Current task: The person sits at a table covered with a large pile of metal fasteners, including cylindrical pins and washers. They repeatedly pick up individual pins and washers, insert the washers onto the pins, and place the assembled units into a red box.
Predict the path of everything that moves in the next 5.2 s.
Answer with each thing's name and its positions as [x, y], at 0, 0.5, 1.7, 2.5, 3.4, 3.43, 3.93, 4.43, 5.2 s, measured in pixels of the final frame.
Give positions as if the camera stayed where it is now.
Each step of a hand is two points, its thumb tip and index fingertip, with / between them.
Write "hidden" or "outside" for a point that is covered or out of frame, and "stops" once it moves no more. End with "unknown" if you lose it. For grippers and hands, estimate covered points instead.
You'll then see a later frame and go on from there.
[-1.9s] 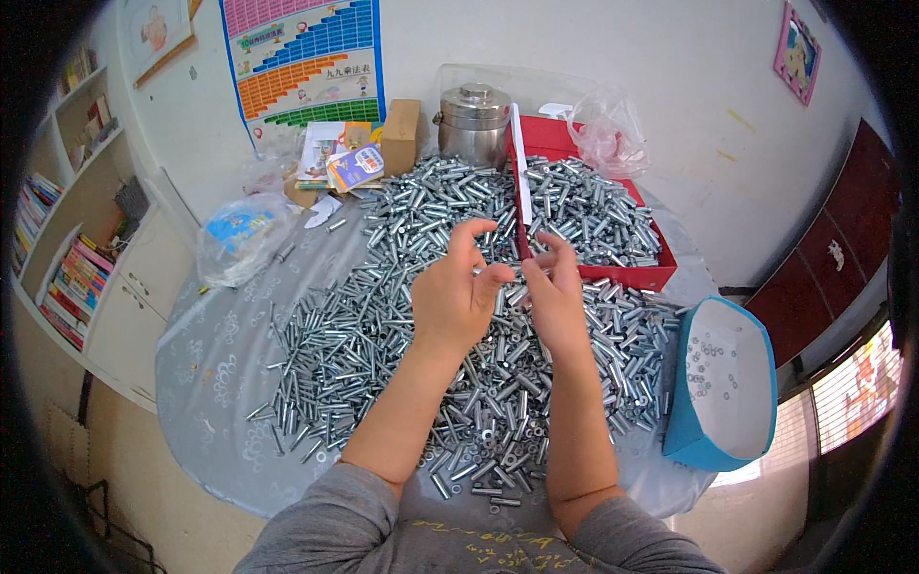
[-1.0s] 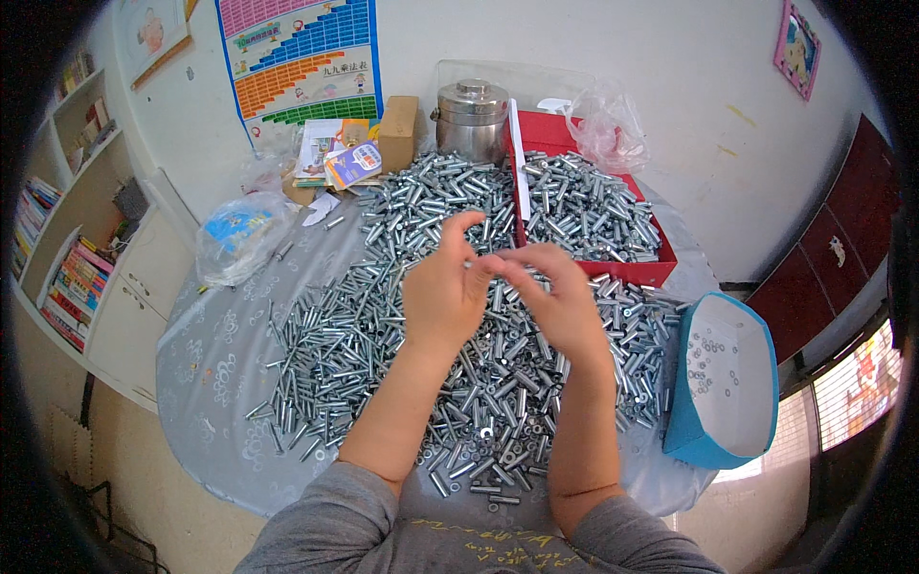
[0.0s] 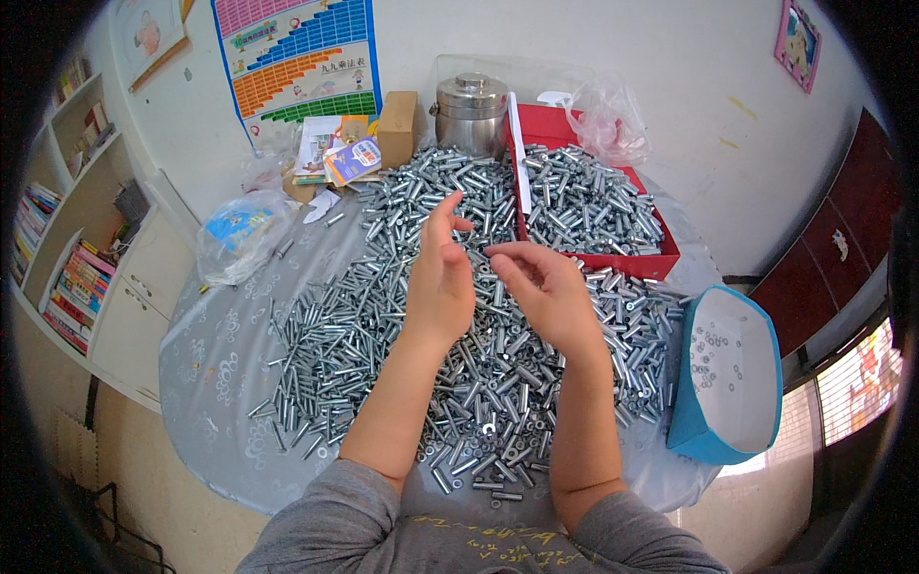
silver sleeved metal pin: [478, 253] hidden [505, 283] [502, 279] [502, 278] [502, 278] [503, 277] [517, 281] [499, 271]
left hand: [466, 253]/[450, 195] [485, 286]/[450, 200] [503, 305]/[459, 200] [509, 302]/[461, 203] [515, 301]/[465, 204] [515, 301]/[466, 204] [513, 295]/[465, 203] [507, 288]/[463, 203] [523, 285]/[472, 207]
right hand: [495, 267]/[495, 255] [493, 269]/[493, 271] [510, 279]/[510, 249] [508, 267]/[502, 251] [513, 279]/[503, 260] [513, 280]/[503, 261] [517, 274]/[502, 257] [524, 265]/[524, 236] [536, 248]/[537, 252]

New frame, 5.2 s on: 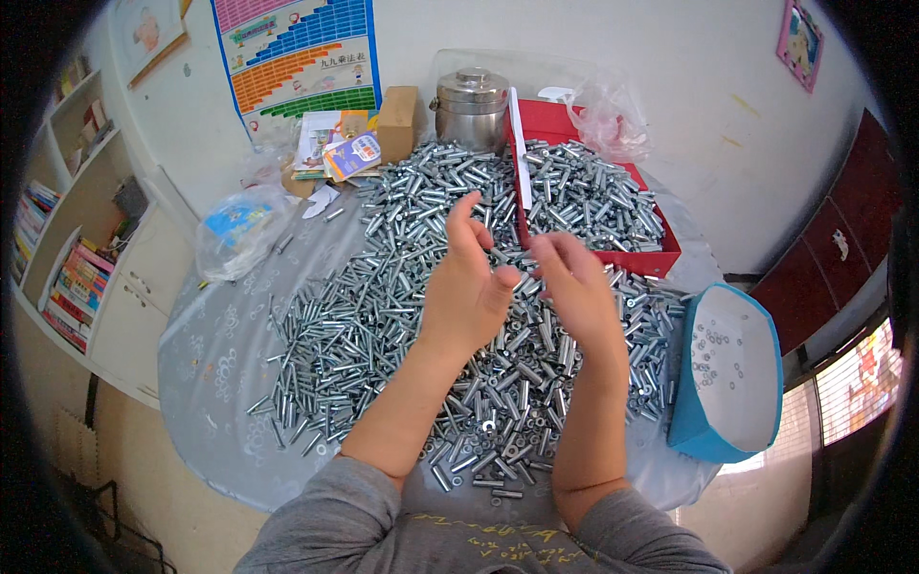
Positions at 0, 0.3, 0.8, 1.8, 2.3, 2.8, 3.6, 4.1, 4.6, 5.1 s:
silver sleeved metal pin: [498, 267] [492, 263] hidden hidden [526, 274] hidden hidden hidden hidden hidden
left hand: [524, 281]/[471, 202] [508, 282]/[465, 199] [519, 280]/[469, 200] [518, 286]/[460, 197] [472, 244]/[418, 194] [489, 228]/[432, 204] [535, 278]/[498, 206] [538, 275]/[493, 209] [541, 278]/[496, 208] [528, 288]/[489, 203]
right hand: [536, 244]/[537, 247] [497, 264]/[489, 266] [492, 260]/[489, 259] [489, 285]/[493, 289] [539, 270]/[547, 280] [628, 254]/[646, 240] [529, 254]/[513, 257] [531, 260]/[529, 237] [531, 266]/[528, 238] [539, 260]/[527, 234]

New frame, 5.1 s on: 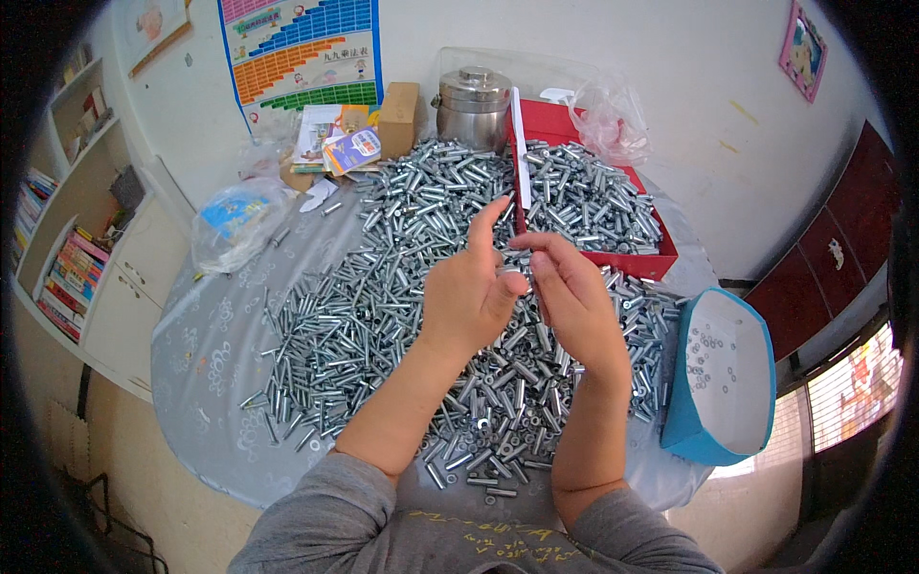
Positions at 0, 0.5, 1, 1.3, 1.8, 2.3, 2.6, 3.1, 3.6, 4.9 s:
silver sleeved metal pin: [514, 264] [515, 267] [513, 262] [514, 263] [521, 260] [527, 261] [531, 261] [584, 243] hidden hidden
left hand: [531, 286]/[493, 200] [537, 285]/[501, 205] [535, 278]/[500, 204] [537, 278]/[502, 208] [520, 259]/[487, 199] [519, 254]/[486, 203] [525, 255]/[490, 203] [462, 215]/[415, 203] [481, 232]/[435, 218] [547, 288]/[511, 212]
right hand: [541, 259]/[529, 233] [531, 269]/[521, 242] [539, 262]/[532, 234] [534, 267]/[524, 245] [558, 242]/[557, 230] [522, 253]/[522, 258] [550, 247]/[555, 237] [595, 255]/[602, 235] [587, 235]/[590, 228] [527, 261]/[523, 242]

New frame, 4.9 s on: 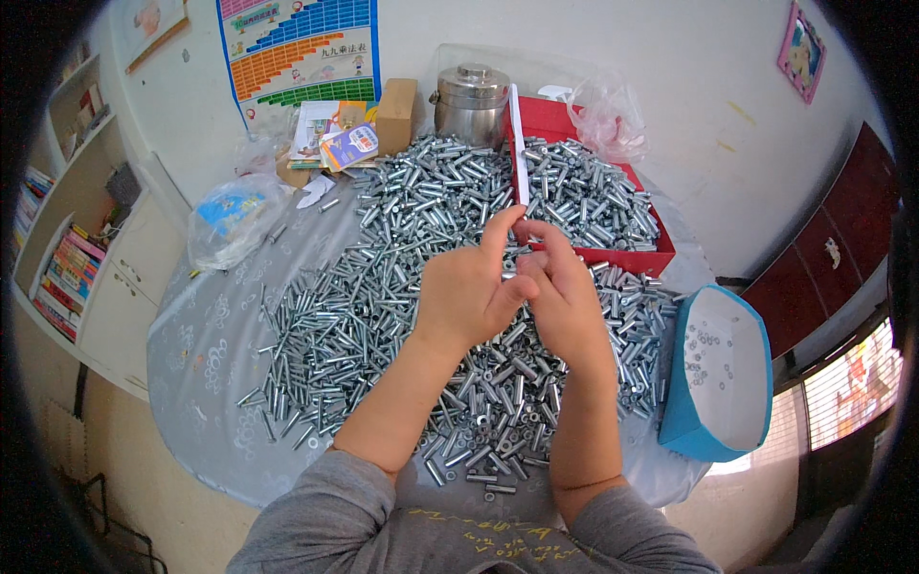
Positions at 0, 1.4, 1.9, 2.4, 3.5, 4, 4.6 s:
silver sleeved metal pin: [511, 271] [511, 256] [516, 260] [505, 255] [521, 253] hidden hidden
left hand: [547, 283]/[510, 208] [536, 264]/[497, 197] [533, 259]/[499, 201] [534, 257]/[498, 202] [531, 252]/[498, 201] [525, 250]/[497, 199] [522, 247]/[495, 205]
right hand: [526, 256]/[522, 238] [528, 261]/[517, 239] [534, 254]/[519, 234] [520, 270]/[509, 247] [537, 257]/[528, 237] [507, 268]/[506, 260] [504, 273]/[506, 262]

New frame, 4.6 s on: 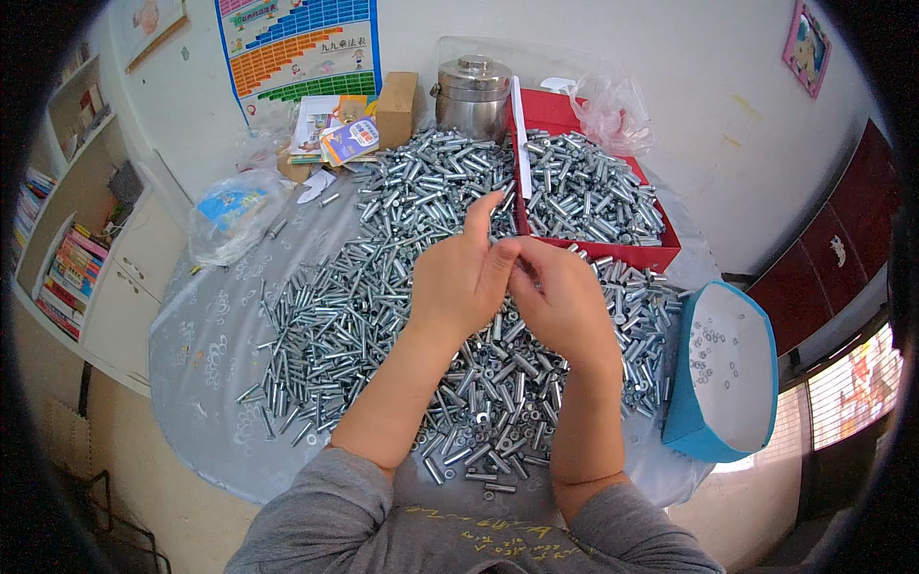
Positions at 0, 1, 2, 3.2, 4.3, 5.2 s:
silver sleeved metal pin: hidden hidden hidden [452, 216] [512, 264] [523, 261]
left hand: [520, 241]/[494, 198] [507, 232]/[464, 194] [482, 215]/[452, 201] [420, 245]/[468, 200] [505, 271]/[485, 184] [536, 264]/[511, 195]
right hand: [503, 268]/[505, 257] [517, 270]/[517, 260] [550, 228]/[566, 225] [463, 245]/[463, 238] [525, 258]/[515, 225] [540, 255]/[526, 226]

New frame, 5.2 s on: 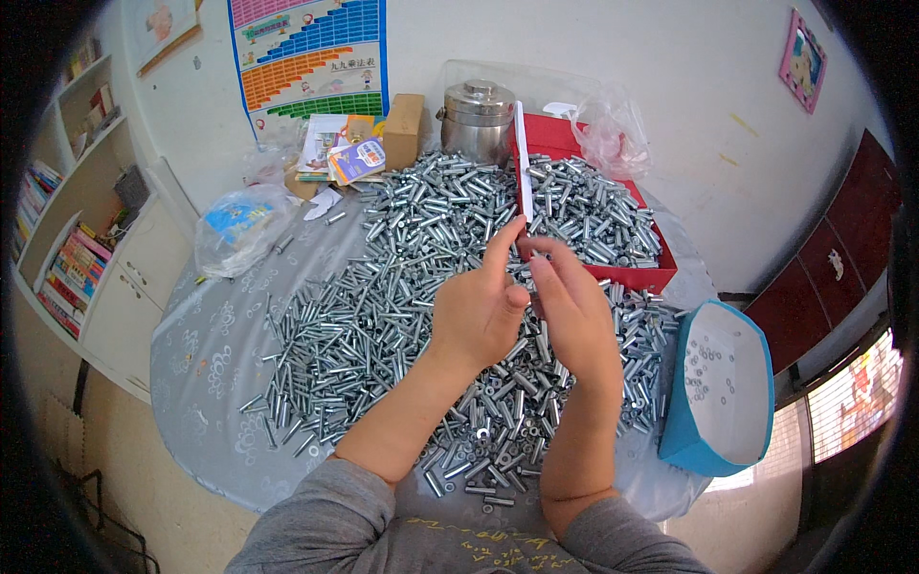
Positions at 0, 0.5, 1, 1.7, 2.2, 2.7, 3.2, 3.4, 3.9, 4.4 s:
silver sleeved metal pin: [523, 283] [525, 280] [523, 278] [554, 265] hidden hidden hidden hidden hidden hidden
silver sleeved metal pin: hidden hidden hidden hidden hidden [575, 206] [495, 247] [486, 245] [476, 280] [502, 296]
left hand: [535, 286]/[512, 220] [526, 280]/[500, 218] [524, 274]/[492, 216] [477, 236]/[431, 208] [490, 249]/[439, 238] [516, 260]/[473, 248] [514, 270]/[515, 238] [478, 264]/[482, 217] [419, 281]/[436, 211] [491, 361]/[434, 197]
right hand: [540, 277]/[526, 249] [555, 269]/[548, 245] [533, 266]/[538, 263] [568, 266]/[573, 271] [554, 233]/[561, 231] [574, 205]/[567, 205] [491, 246]/[494, 244] [487, 274]/[488, 268] [512, 276]/[517, 267] [512, 279]/[506, 278]

